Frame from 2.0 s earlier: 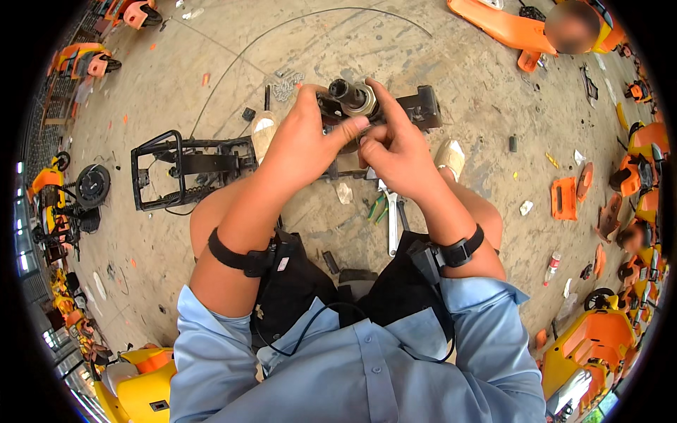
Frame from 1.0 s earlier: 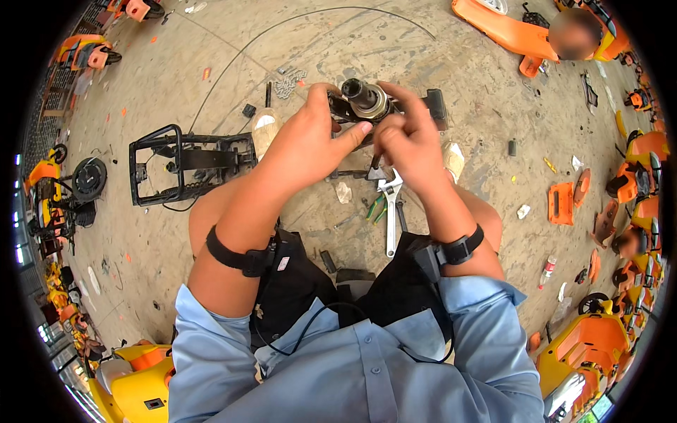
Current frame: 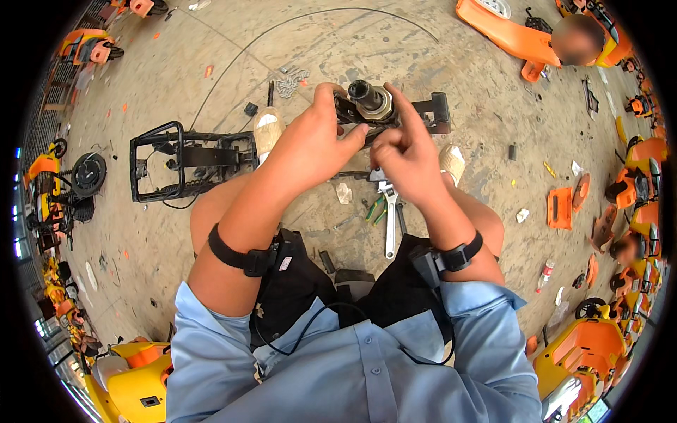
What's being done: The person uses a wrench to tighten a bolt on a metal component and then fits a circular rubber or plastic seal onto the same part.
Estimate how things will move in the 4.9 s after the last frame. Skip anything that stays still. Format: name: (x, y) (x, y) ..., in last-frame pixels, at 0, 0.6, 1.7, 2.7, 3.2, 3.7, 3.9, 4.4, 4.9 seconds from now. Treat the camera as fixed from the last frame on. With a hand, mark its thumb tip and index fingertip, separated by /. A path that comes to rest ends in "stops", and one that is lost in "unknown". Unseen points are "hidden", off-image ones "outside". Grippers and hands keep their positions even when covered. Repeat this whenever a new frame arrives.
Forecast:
right hand: (389, 135)/(385, 106) (391, 132)/(397, 92) (383, 138)/(384, 104) (376, 144)/(377, 102) (386, 139)/(392, 89) (387, 133)/(396, 88) (386, 132)/(404, 82) (383, 135)/(397, 84) (378, 143)/(389, 91)

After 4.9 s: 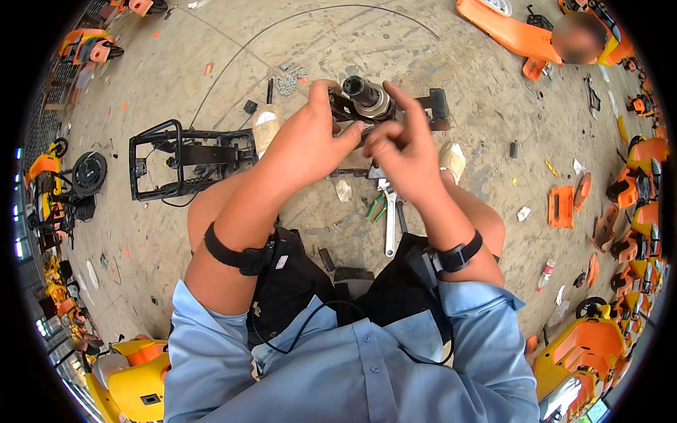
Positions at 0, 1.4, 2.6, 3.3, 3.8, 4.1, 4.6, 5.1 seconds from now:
silver threaded ring nut: (370, 100) (371, 100) (371, 100) (372, 101) (370, 100) (367, 104) (376, 103) (348, 115)
left hand: (362, 126)/(330, 93) (361, 127)/(329, 92) (360, 127)/(329, 93) (361, 127)/(329, 91) (358, 129)/(331, 96) (360, 127)/(332, 93) (378, 137)/(355, 69) (374, 143)/(351, 71)
right hand: (375, 140)/(387, 88) (392, 129)/(398, 85) (392, 132)/(398, 82) (390, 125)/(409, 75) (389, 138)/(396, 95) (390, 136)/(393, 95) (418, 127)/(415, 101) (419, 165)/(409, 139)

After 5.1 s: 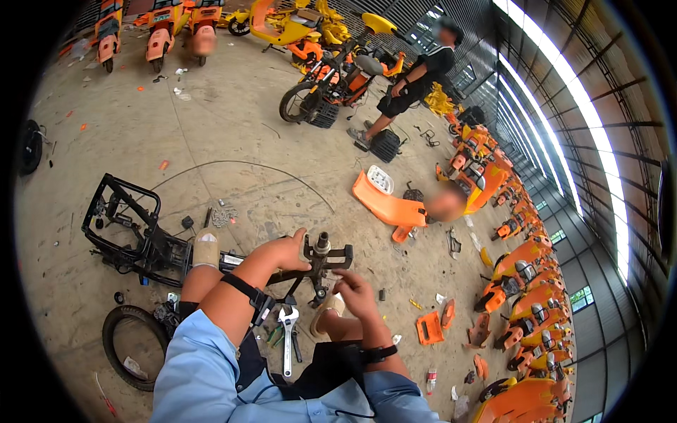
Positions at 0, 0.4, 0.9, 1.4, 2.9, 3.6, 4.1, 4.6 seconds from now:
left hand: (309, 271)/(300, 227) (302, 271)/(295, 236) (286, 272)/(281, 243) (277, 265)/(271, 243) (295, 269)/(288, 246) (318, 265)/(304, 243) stops
right hand: (338, 282)/(333, 269) (556, 325)/(578, 234) (540, 324)/(572, 262) (576, 280)/(599, 232) (517, 266)/(527, 209) (322, 266)/(323, 244) (316, 267)/(319, 244) (319, 269)/(327, 247)

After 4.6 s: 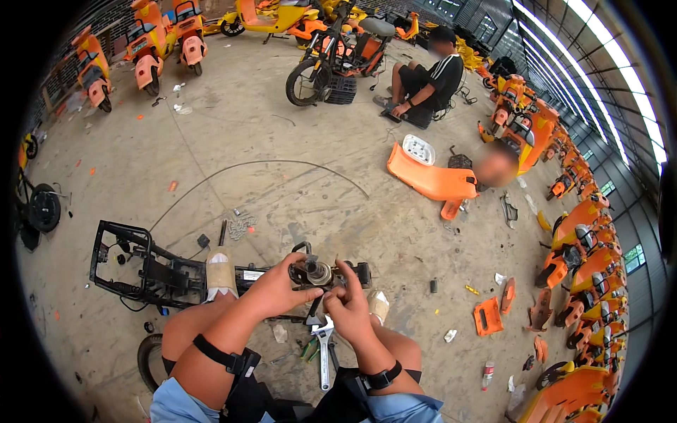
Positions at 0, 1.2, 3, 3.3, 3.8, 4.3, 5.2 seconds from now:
right hand: (327, 295)/(337, 263) (323, 295)/(322, 268) (330, 289)/(337, 259) (328, 293)/(327, 260) (333, 293)/(339, 261) (325, 295)/(327, 258) (326, 298)/(326, 260)

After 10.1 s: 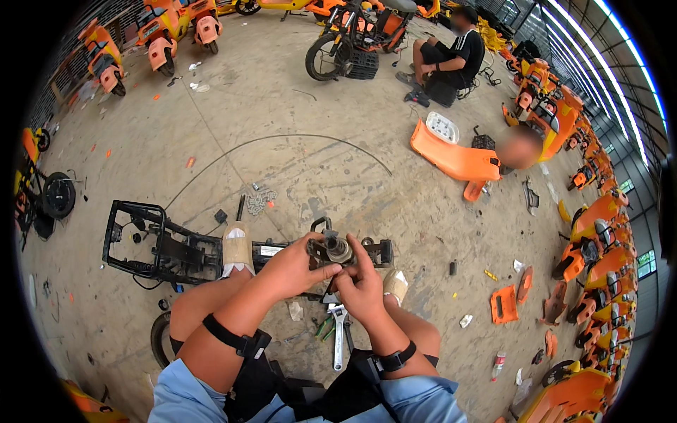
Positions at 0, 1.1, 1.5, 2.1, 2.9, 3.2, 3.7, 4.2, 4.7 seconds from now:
left hand: (338, 271)/(319, 240) (340, 270)/(321, 239) (338, 271)/(320, 239) (338, 271)/(320, 239) (341, 284)/(323, 239) (339, 289)/(322, 238) stops
right hand: (338, 274)/(352, 239) (333, 287)/(361, 252) (336, 278)/(356, 242) (334, 274)/(353, 238) (333, 269)/(350, 236) (329, 266)/(350, 236) (332, 265)/(352, 232) (329, 263)/(347, 228) (324, 268)/(344, 232)

